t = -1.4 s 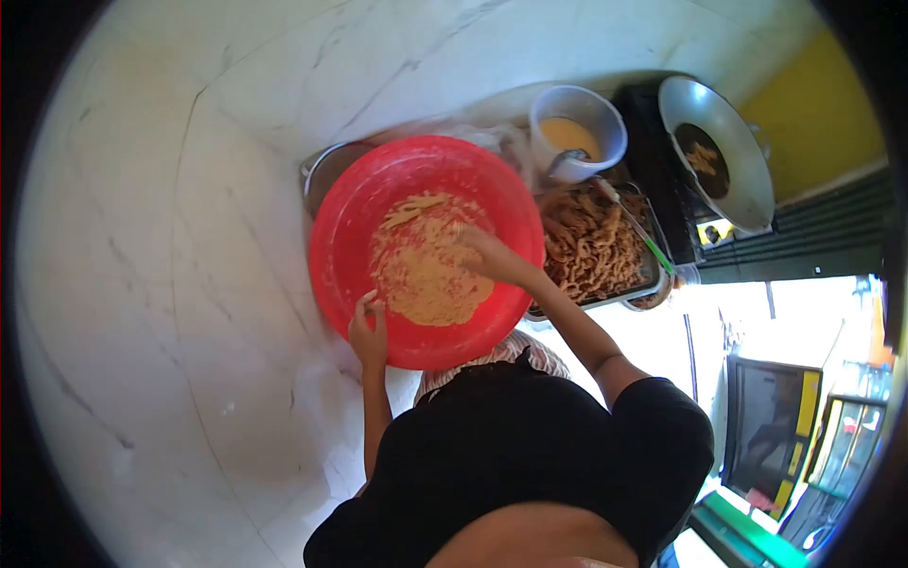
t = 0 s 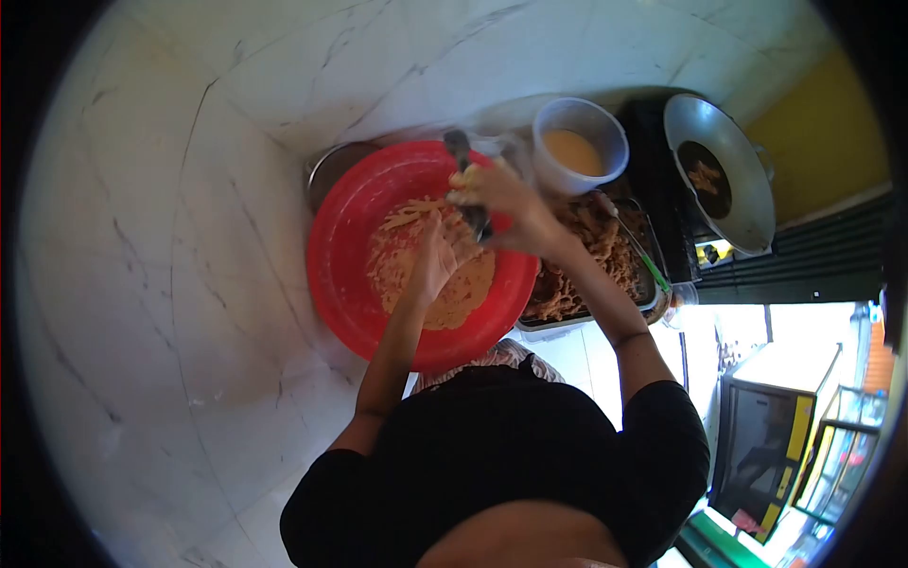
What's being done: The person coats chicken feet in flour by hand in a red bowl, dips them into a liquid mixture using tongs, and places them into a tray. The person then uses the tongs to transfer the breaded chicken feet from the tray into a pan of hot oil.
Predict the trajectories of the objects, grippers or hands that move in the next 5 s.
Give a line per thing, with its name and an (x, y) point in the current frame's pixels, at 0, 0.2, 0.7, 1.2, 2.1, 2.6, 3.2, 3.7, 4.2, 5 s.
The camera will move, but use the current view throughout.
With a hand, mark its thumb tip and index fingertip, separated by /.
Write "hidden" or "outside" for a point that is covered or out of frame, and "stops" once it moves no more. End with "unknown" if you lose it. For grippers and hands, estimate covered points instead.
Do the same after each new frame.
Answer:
dark metal tongs: (468, 185) (404, 243) (389, 281) (415, 226) (412, 199) (442, 239) (598, 124) (578, 156) (612, 122) (589, 133)
floured chicken foot: (403, 220) (403, 220) (403, 220) (403, 220) (385, 179) (406, 228) (573, 100) (580, 100) (587, 101) (568, 115)
left hand: (428, 213)/(464, 212) (389, 230)/(413, 236) (390, 265)/(396, 260) (364, 315)/(368, 308) (368, 318)/(375, 314) (366, 301)/(380, 297) (481, 267)/(477, 253) (549, 238)/(517, 204) stops
right hand: (482, 227)/(465, 190) (434, 298)/(404, 287) (403, 291)/(402, 271) (433, 240)/(427, 212) (429, 223)/(431, 201) (461, 256)/(453, 231) (607, 152)/(616, 135) (580, 166)/(588, 154) (624, 148)/(629, 135) (600, 154)/(609, 141)

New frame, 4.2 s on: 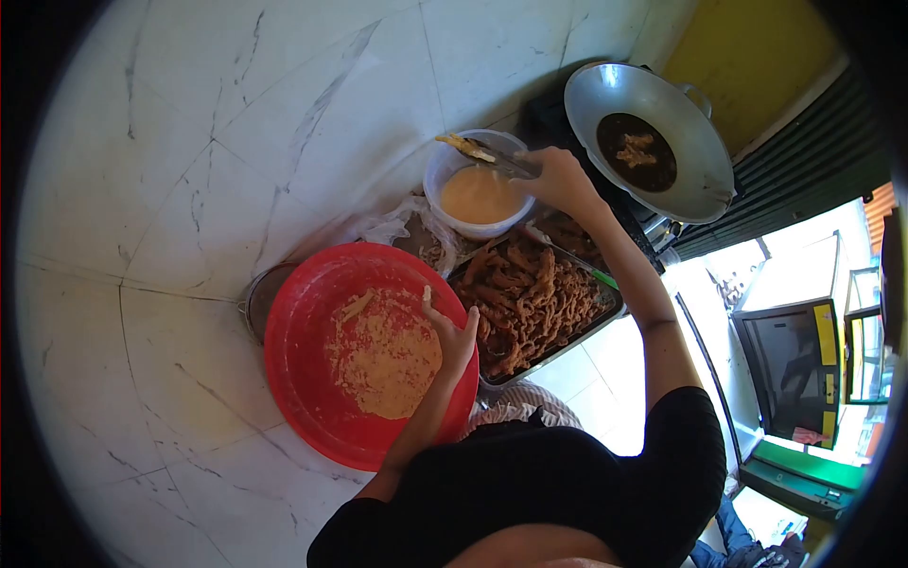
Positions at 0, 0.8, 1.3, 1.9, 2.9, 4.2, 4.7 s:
dark metal tongs: (495, 158) (482, 172) (498, 176) (493, 202) (393, 390) (356, 303) (376, 368)
floured chicken foot: (460, 145) (452, 163) (458, 157) (453, 183) (395, 383) (385, 394) (385, 394)
floured chicken foot: (355, 308) (355, 308) (355, 308) (355, 308) (355, 308) (334, 286) (353, 364)
left hand: (474, 308)/(428, 290) (473, 307)/(430, 288) (473, 306)/(430, 288) (473, 306)/(431, 287) (329, 426)/(322, 418) (331, 424)/(323, 416) (336, 424)/(327, 415)
right hand: (518, 183)/(522, 161) (502, 192)/(508, 170) (520, 204)/(525, 181) (511, 231)/(516, 214) (412, 395)/(408, 378) (372, 324)/(368, 300) (395, 378)/(389, 361)

